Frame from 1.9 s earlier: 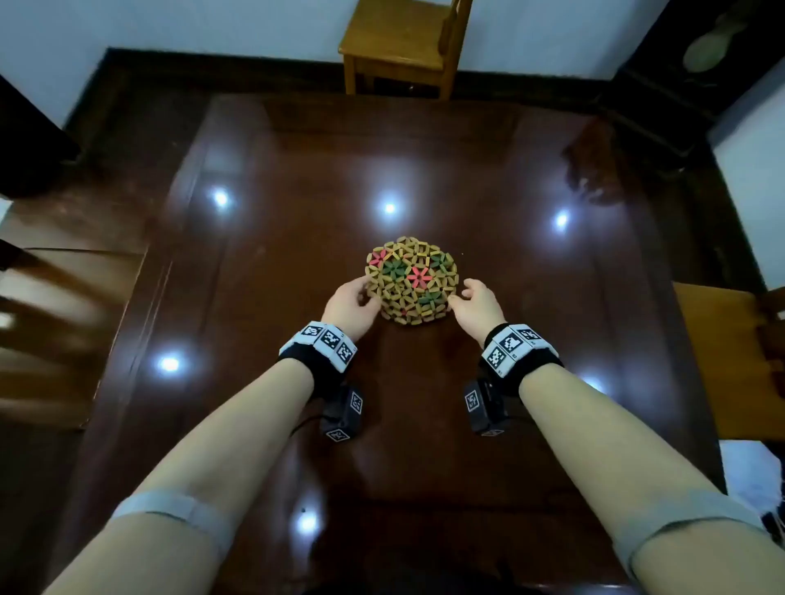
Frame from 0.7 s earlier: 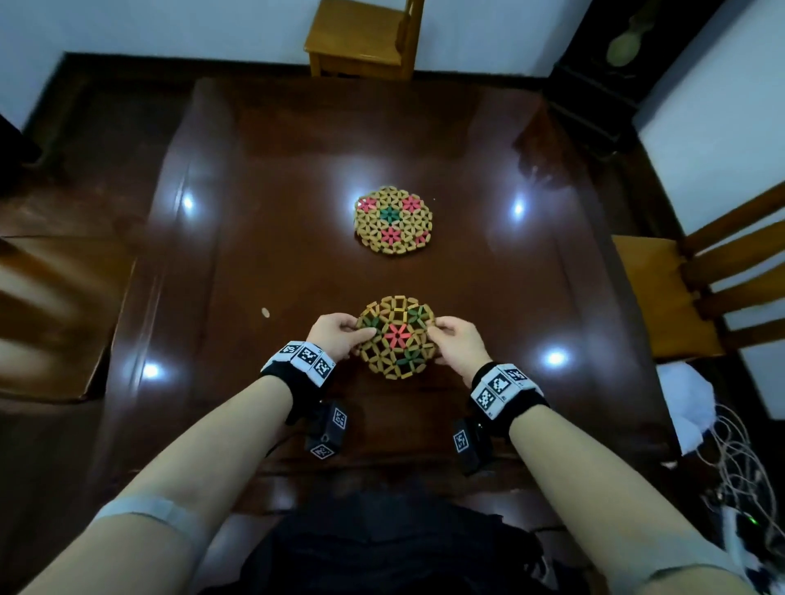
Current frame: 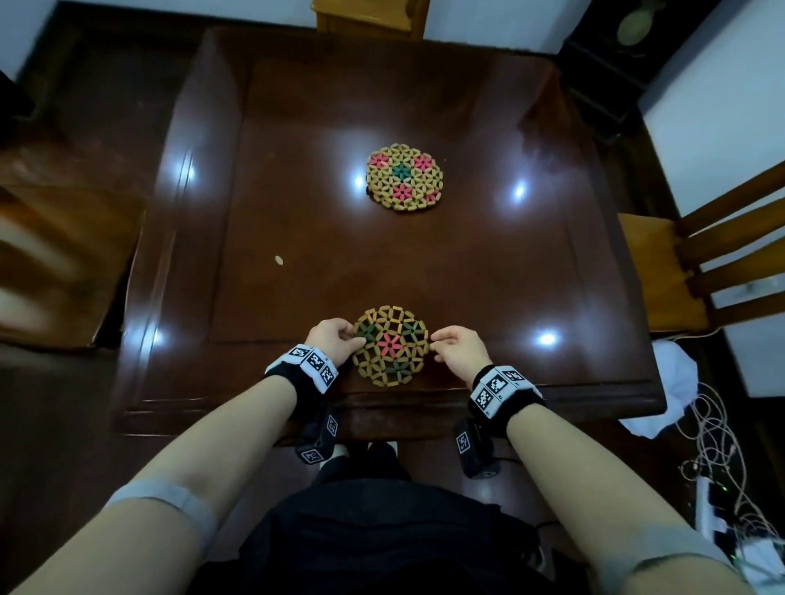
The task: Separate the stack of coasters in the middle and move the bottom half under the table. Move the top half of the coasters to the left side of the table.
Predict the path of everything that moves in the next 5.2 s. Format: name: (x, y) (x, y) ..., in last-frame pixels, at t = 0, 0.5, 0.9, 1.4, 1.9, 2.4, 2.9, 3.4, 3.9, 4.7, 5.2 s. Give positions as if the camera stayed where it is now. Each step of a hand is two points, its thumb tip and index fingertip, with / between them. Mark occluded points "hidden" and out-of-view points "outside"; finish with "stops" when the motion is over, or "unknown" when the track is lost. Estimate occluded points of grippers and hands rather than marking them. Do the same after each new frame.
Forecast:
round wooden coaster with pink center: (390, 345) (406, 352) (409, 352) stops
wooden coaster with green center: (404, 175) (404, 175) (404, 175) (404, 175) (404, 175) (404, 175) (404, 175) (404, 168) (413, 169) (228, 268) (134, 283)
left hand: (365, 336)/(356, 334) (384, 348)/(363, 347) (385, 346)/(366, 343) (383, 347)/(364, 342) (384, 344)/(365, 340) (355, 279)/(344, 293) (384, 183)/(360, 170) (386, 177)/(370, 159) (396, 185)/(382, 166) (182, 264)/(175, 269) (89, 270)/(89, 276)
right hand: (433, 345)/(428, 340) (423, 347)/(428, 332) (429, 356)/(429, 331) (428, 355)/(429, 331) (427, 356)/(430, 332) (448, 313)/(446, 311) (435, 195)/(448, 190) (427, 186)/(440, 172) (442, 173)/(440, 168) (261, 263)/(252, 249) (150, 261)/(160, 260)

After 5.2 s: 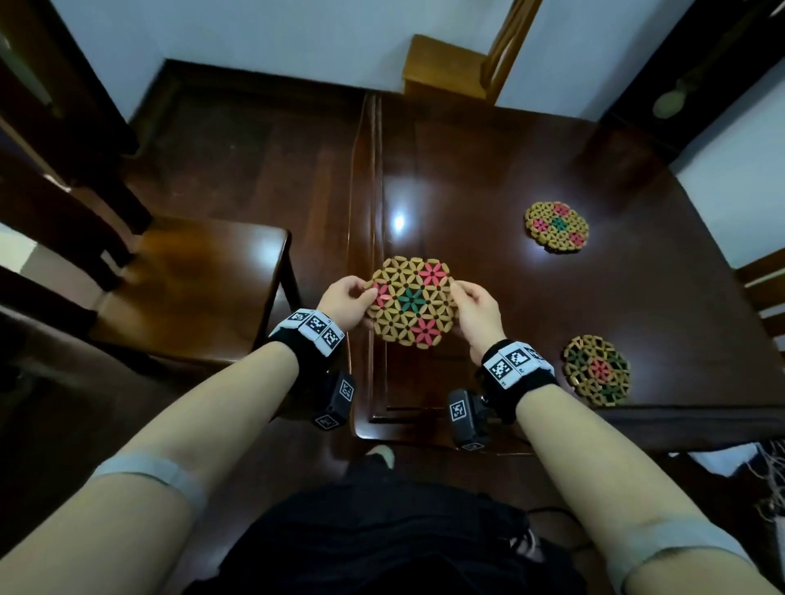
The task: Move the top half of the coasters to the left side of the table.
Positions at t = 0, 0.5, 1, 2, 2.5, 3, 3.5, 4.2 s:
wooden coaster with green center: (411, 301) (426, 264) (437, 264) (432, 216) (425, 218) (419, 216) stops
left hand: (376, 288)/(371, 293) (399, 232)/(392, 251) (427, 242)/(418, 242) (417, 201)/(430, 192) (414, 202)/(445, 203) (408, 200)/(441, 204) stops
right hand: (446, 282)/(441, 282) (446, 280)/(456, 271) (444, 274)/(479, 276) (440, 234)/(458, 234) (413, 225)/(448, 237) (410, 226)/(441, 234) stops

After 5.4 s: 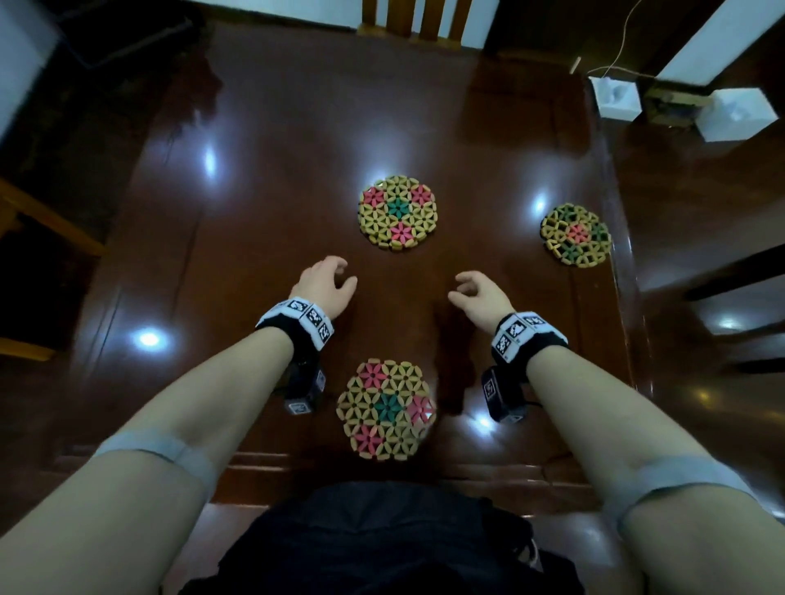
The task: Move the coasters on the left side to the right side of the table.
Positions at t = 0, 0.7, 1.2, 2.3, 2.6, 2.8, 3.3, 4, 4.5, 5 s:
wooden coaster with green center: (397, 211) (397, 223) (369, 245) (69, 228) outside outside (134, 155) (205, 176) (203, 190) (202, 191)
left hand: (357, 278)/(346, 263) (374, 214)/(362, 212) (343, 238)/(336, 238) (26, 216)/(39, 220) outside outside (112, 141)/(106, 135) (201, 143)/(191, 146) (207, 156)/(218, 150) (189, 171)/(235, 177)
right hand: (448, 293)/(455, 279) (427, 222)/(436, 209) (406, 236)/(398, 237) (80, 244)/(160, 224) outside/(49, 197) outside/(22, 175) (124, 173)/(186, 173) (211, 203)/(242, 208) (199, 211)/(235, 223) (181, 211)/(233, 213)

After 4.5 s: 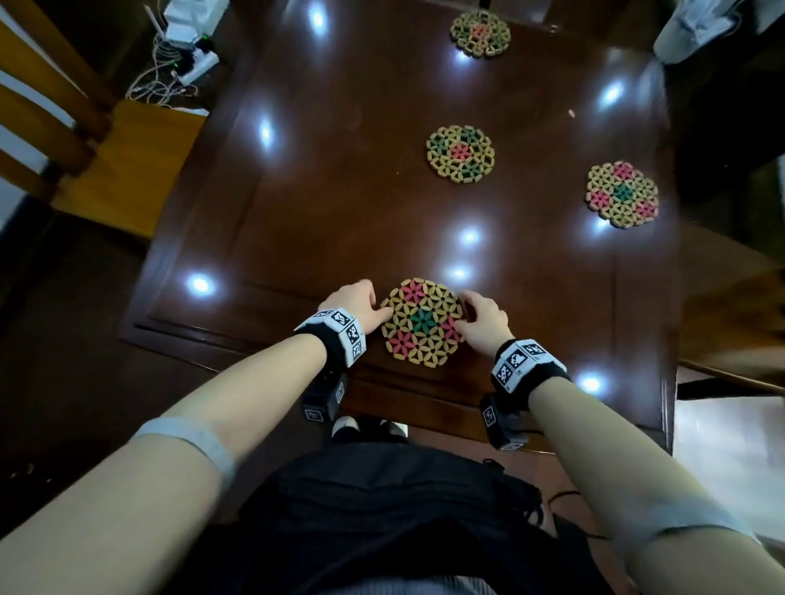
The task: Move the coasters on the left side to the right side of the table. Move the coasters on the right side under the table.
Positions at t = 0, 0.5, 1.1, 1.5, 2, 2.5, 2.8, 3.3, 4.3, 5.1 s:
round wooden coaster with pink center: (460, 153) (460, 153) (460, 153) (460, 153) (460, 153) (459, 154) (445, 195) (432, 213) (199, 233) (248, 167)
left hand: (392, 308)/(373, 304) (396, 336)/(403, 293) (395, 341)/(405, 299) (395, 339)/(406, 297) (401, 222)/(405, 212) (414, 177)/(404, 166) (432, 192)/(396, 159) (418, 211)/(402, 190) (143, 220)/(147, 209) (212, 129)/(217, 138)
right hand: (450, 324)/(455, 298) (442, 346)/(449, 295) (443, 352)/(449, 300) (443, 354)/(451, 299) (478, 254)/(492, 222) (457, 188)/(459, 163) (454, 214)/(449, 201) (446, 219)/(464, 200) (203, 230)/(206, 244) (241, 180)/(265, 185)

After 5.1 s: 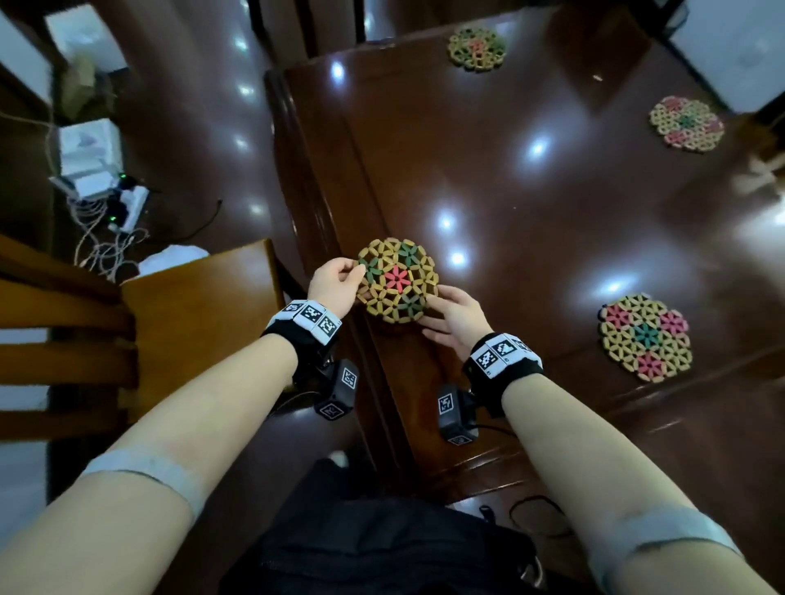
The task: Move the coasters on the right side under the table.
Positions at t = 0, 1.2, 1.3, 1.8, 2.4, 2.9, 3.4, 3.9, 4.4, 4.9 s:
round wooden coaster with pink center: (396, 280) (426, 230) (428, 224) (407, 194) (396, 204) (367, 202) stops
left hand: (363, 265)/(363, 270) (415, 204)/(393, 224) (418, 202)/(396, 215) (403, 188)/(382, 183) (390, 206)/(425, 194) (360, 209)/(401, 199) (363, 202)/(398, 194) stops
right hand: (426, 296)/(431, 288) (464, 253)/(472, 248) (463, 246)/(471, 243) (423, 223)/(444, 227) (400, 240)/(437, 234) (373, 236)/(404, 234) (380, 231)/(394, 242) stops

